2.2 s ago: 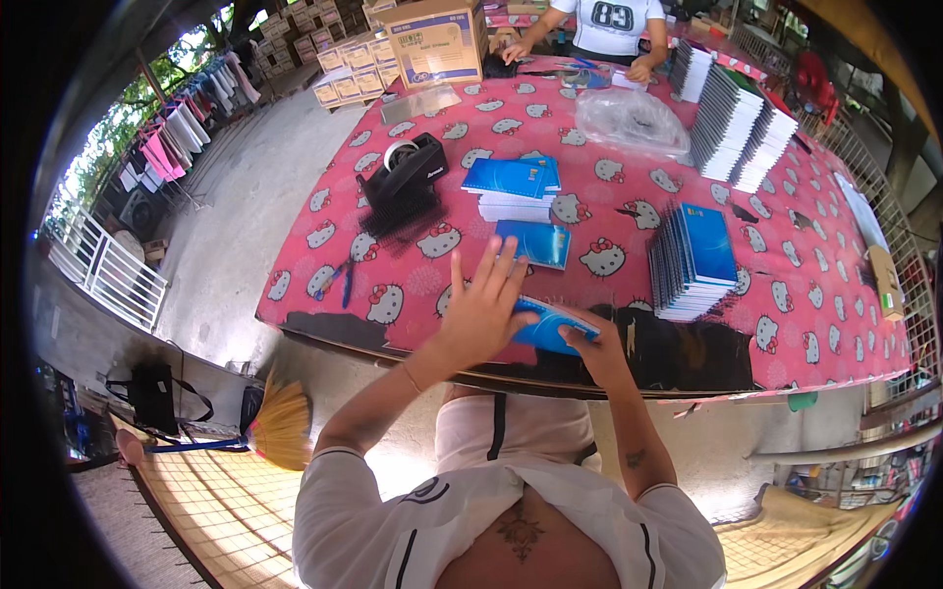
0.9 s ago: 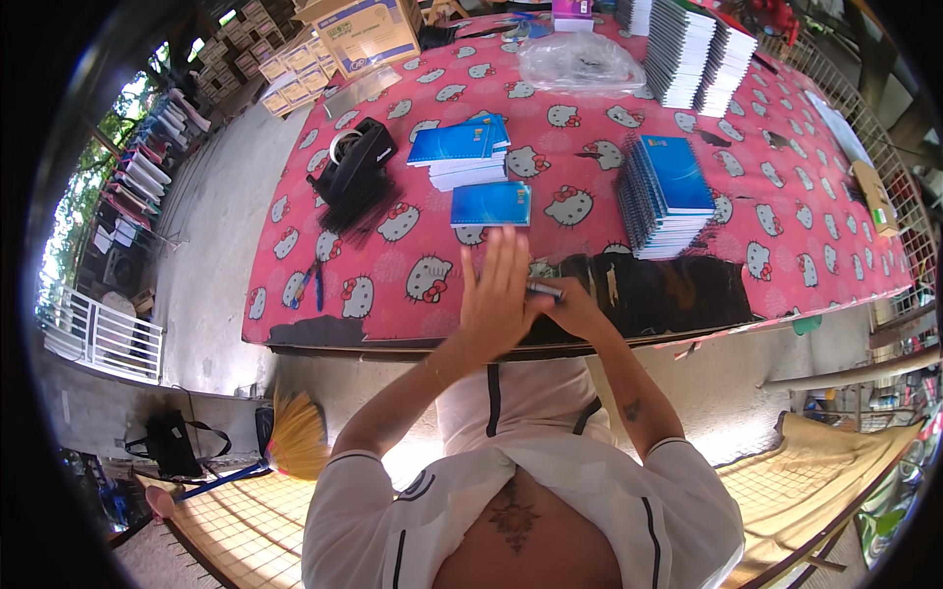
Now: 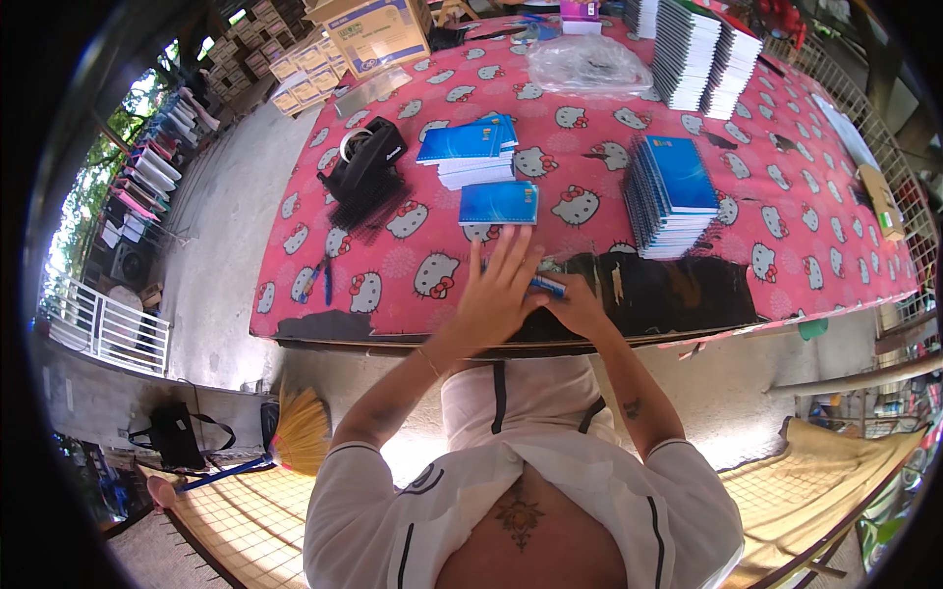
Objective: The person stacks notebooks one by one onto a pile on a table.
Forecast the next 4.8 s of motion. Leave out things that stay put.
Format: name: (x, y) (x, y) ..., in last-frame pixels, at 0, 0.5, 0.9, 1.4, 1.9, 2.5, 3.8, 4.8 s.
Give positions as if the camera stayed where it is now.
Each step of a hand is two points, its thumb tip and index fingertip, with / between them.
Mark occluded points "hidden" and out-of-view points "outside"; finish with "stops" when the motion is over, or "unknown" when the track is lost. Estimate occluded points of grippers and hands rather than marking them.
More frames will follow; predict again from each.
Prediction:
blue notebook: (542, 284) (513, 284) (544, 292) (537, 298) (683, 152) (675, 171) stops
blue notebook: (498, 203) (498, 203) (498, 203) (498, 203) (498, 203) (496, 200) (530, 276) (526, 287)
left hand: (546, 296)/(537, 244) (561, 314)/(535, 254) (537, 290)/(540, 277) (535, 297)/(534, 277) (647, 165)/(667, 157) (508, 218)/(517, 203) (459, 252)/(455, 227) (485, 281)/(481, 262)
right hand: (533, 296)/(527, 275) (532, 300)/(522, 279) (534, 301)/(532, 275) (556, 291)/(562, 284) (688, 205)/(706, 176) (744, 257)/(757, 231) (544, 281)/(540, 264) (542, 291)/(535, 275)

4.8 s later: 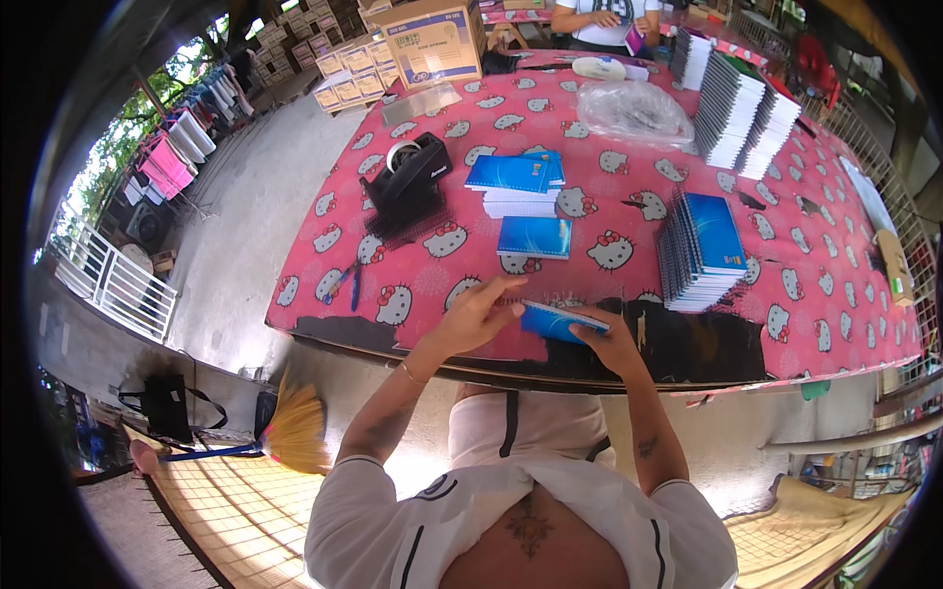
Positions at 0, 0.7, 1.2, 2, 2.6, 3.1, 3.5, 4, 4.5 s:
left hand: (522, 310)/(521, 291) (534, 303)/(536, 269) (533, 314)/(536, 297) (567, 332)/(550, 271) (550, 323)/(549, 306) (570, 372)/(550, 315) (581, 354)/(561, 291) (585, 377)/(573, 313) (572, 337)/(578, 327)
right hand: (573, 328)/(568, 311) (571, 321)/(568, 303) (571, 329)/(565, 309) (570, 327)/(567, 309) (567, 334)/(562, 314) (562, 334)/(560, 312) (560, 340)/(556, 317) (561, 345)/(560, 330) (595, 342)/(594, 328)

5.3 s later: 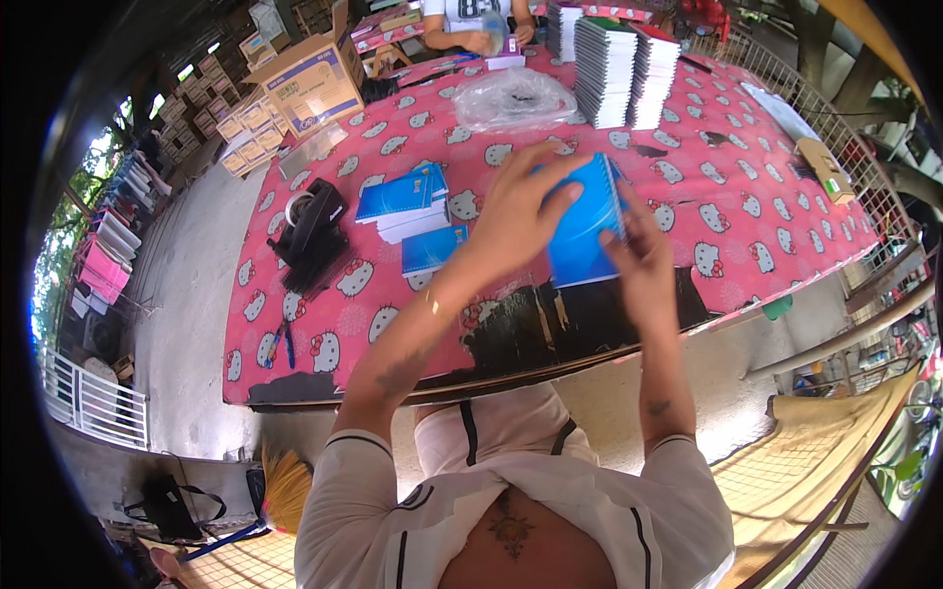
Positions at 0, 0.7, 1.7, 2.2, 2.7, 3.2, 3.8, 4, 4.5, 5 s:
blue notebook: (584, 221) (602, 190) stops
blue notebook: (435, 249) (436, 248) (478, 318) (472, 324) (473, 323) (474, 325) (476, 337) (478, 336) (476, 325) (480, 322)
left hand: (578, 190)/(584, 152) (437, 261)/(437, 245) (380, 282)/(377, 273) (415, 336)/(413, 321) (415, 321)/(415, 315) (451, 320)/(438, 279) (454, 329)/(452, 316) (457, 333)/(454, 319) (486, 361)/(456, 309) (499, 363)/(470, 310)
right hand: (601, 232)/(615, 186) (553, 283)/(545, 260) (491, 319)/(493, 306) (489, 326)/(482, 309) (490, 326)/(482, 313) (489, 324)/(483, 309) (492, 333)/(482, 317) (495, 332)/(485, 316) (490, 322)/(486, 306) (494, 321)/(487, 303)

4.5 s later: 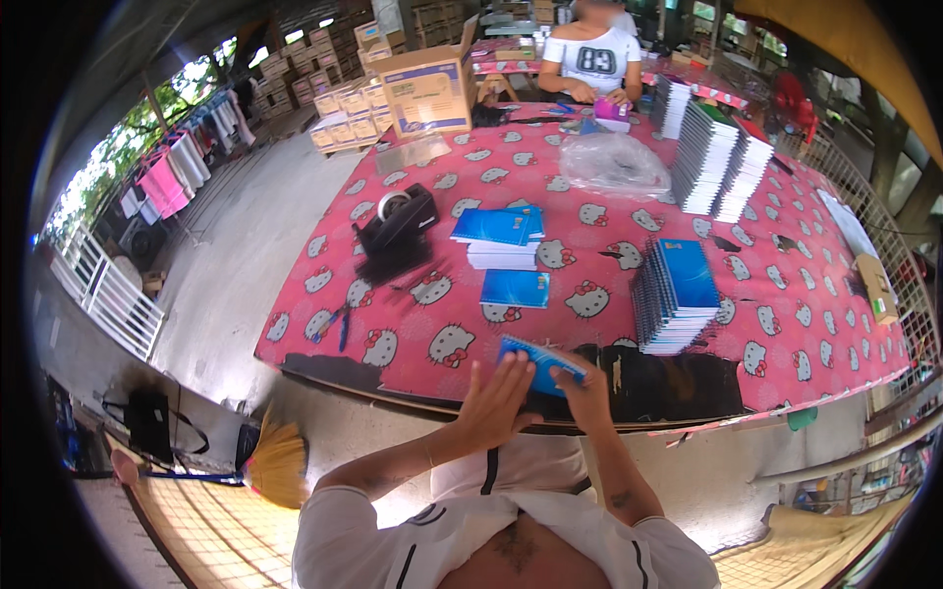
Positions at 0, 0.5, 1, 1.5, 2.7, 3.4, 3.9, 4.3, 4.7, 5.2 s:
blue notebook: (539, 367) (544, 366) (532, 371) (528, 369) (682, 237) (688, 275) stops
blue notebook: (514, 289) (514, 289) (514, 289) (514, 289) (514, 289) (514, 289) (514, 289) (514, 289) (537, 358) (534, 366)
left hand: (536, 402)/(524, 347) (548, 407)/(536, 352) (555, 427)/(546, 373) (570, 410)/(560, 358) (655, 269)/(666, 260) (672, 261)/(655, 266) (688, 252)/(683, 236) (637, 261)/(639, 245) (529, 403)/(538, 358) (471, 287)/(468, 277)
right hand: (552, 368)/(551, 352) (556, 368)/(554, 350) (547, 383)/(543, 361) (547, 384)/(545, 366) (701, 312)/(743, 286) (711, 264)/(699, 254) (685, 283)/(695, 267) (683, 288)/(692, 281) (565, 389)/(572, 352) (550, 369)/(558, 346)

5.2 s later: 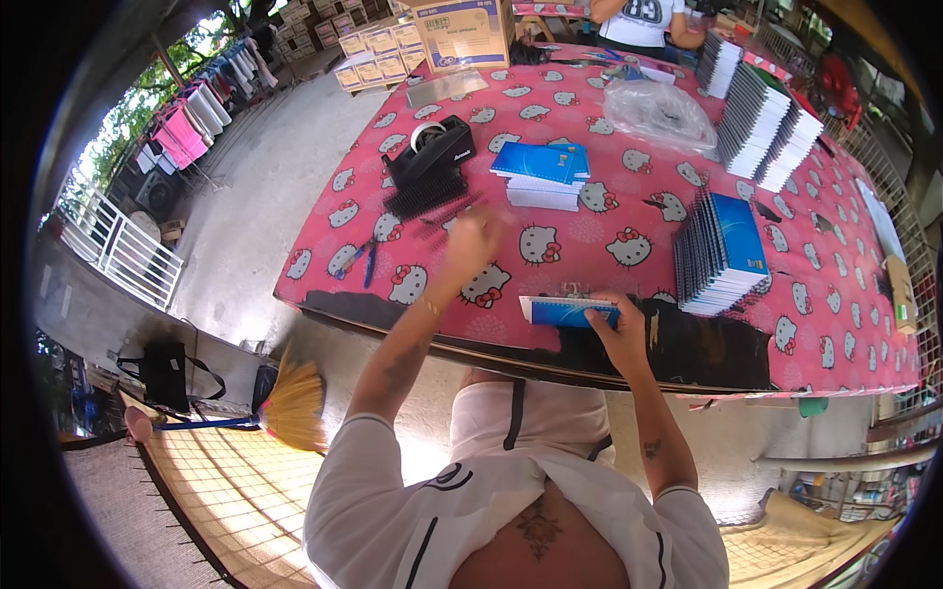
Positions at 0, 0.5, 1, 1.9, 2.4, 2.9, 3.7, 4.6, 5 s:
blue notebook: (569, 312) (559, 312) (561, 317) (561, 319) (567, 315) (579, 319) (580, 329) (556, 315) (582, 326)
left hand: (508, 225)/(505, 214) (507, 304)/(506, 278) (499, 295)/(498, 277) (513, 297)/(510, 289) (549, 339)/(539, 292) (571, 327)/(558, 268) (568, 321)/(570, 297) (583, 365)/(580, 310) (582, 326)/(585, 305)
right hand: (586, 317)/(595, 293) (570, 314)/(586, 296) (572, 321)/(571, 310) (572, 323)/(571, 313) (579, 316)/(583, 306) (587, 318)/(590, 307) (577, 329)/(579, 313) (572, 333)/(571, 308) (571, 335)/(573, 313)

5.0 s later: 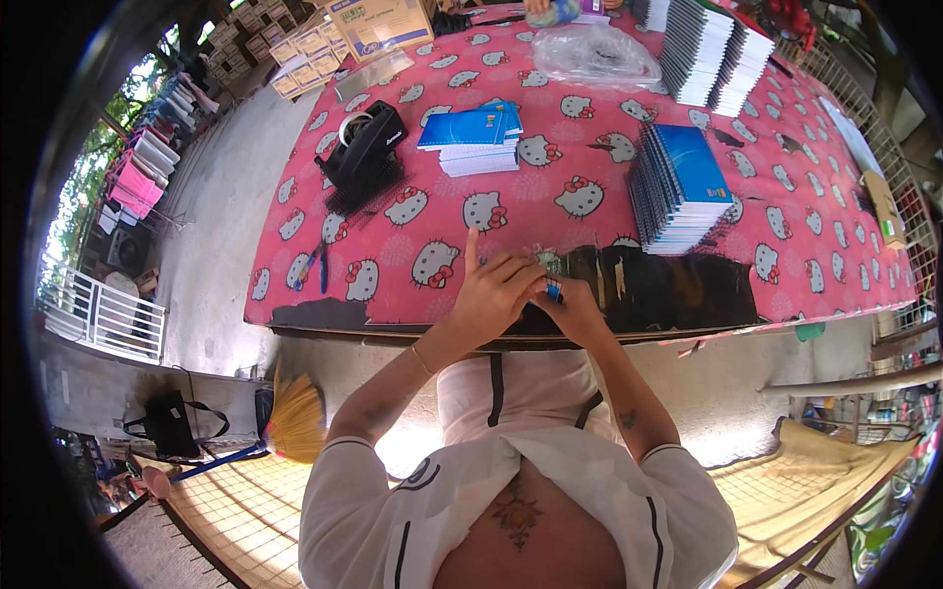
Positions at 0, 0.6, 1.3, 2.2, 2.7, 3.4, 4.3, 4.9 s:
blue notebook: (542, 289) (543, 296) (746, 209) (693, 162) stops
stack of unbound blue notebooks: (470, 133) (470, 133) (470, 133) (470, 133) (482, 129) (456, 141) (440, 142) (447, 163)
left hand: (539, 289)/(538, 267) (540, 296)/(544, 274) (745, 195)/(749, 161) (602, 143)/(600, 122) (477, 147)/(473, 121) (426, 132)/(426, 137) (412, 134)/(411, 139) (424, 171)/(410, 166)
right hand: (532, 300)/(531, 277) (566, 291)/(566, 287) (733, 241)/(763, 165) (727, 180)/(735, 147) (510, 164)/(519, 138) (497, 177)/(502, 149) (498, 154)/(505, 151) (497, 158)/(500, 147)

